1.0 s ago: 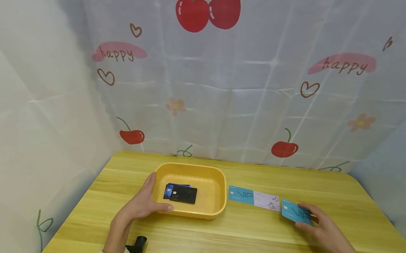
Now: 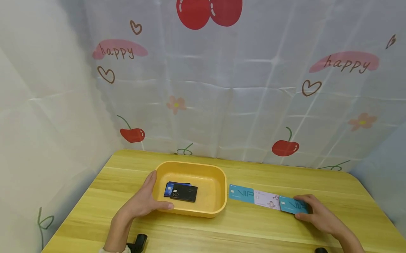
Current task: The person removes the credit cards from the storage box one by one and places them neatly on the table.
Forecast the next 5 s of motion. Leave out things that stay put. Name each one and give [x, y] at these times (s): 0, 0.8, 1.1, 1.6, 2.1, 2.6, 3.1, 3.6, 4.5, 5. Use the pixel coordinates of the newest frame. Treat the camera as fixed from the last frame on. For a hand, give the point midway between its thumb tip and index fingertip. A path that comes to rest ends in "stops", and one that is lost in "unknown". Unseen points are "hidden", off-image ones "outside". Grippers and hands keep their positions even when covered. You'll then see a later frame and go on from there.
right hand: [295, 206] [295, 206] [295, 205] [294, 205] [295, 202] [295, 201] [287, 191] [270, 186] [244, 186] [231, 187]

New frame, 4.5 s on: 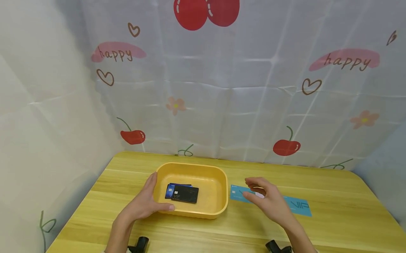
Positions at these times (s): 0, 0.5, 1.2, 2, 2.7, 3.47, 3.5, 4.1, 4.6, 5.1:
right hand: [245, 186] [232, 188] [212, 188] [188, 186] [186, 195] [190, 192] stops

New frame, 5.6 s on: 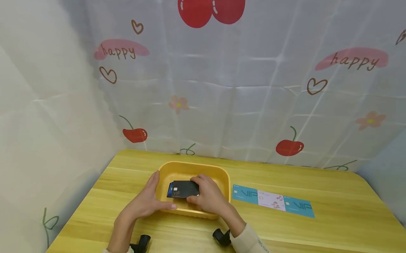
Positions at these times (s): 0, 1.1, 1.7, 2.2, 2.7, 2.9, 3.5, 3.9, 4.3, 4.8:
black VIP card: [186, 190] [204, 202] [216, 210] [231, 214] [241, 217] [243, 218] [246, 218] [247, 213] stops
right hand: [191, 189] [206, 203] [218, 211] [232, 216] [241, 218] [244, 219] [247, 219] [250, 216] stops

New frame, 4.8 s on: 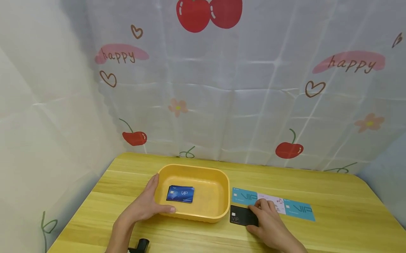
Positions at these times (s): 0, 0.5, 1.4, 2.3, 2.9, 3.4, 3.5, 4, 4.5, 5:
right hand: [247, 219] [246, 220] [246, 217] [246, 217] [245, 209] [245, 199] [242, 198] [225, 195] [207, 193] [188, 186]

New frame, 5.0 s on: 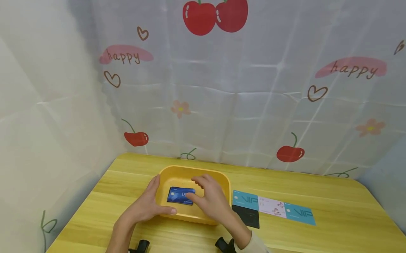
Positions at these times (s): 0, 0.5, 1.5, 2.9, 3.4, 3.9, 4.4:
right hand: [190, 188] [186, 186] [182, 190] [186, 196] [184, 195] stops

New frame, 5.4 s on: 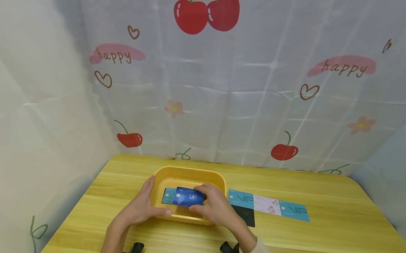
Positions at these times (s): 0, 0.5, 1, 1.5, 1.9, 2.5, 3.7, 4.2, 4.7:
dark blue VIP card: [188, 197] [197, 201] [207, 204] [214, 207] [218, 211] [226, 214] [251, 215] [261, 216] [267, 219]
right hand: [192, 198] [200, 203] [209, 206] [216, 208] [220, 211] [226, 215] [253, 215] [263, 217] [269, 220]

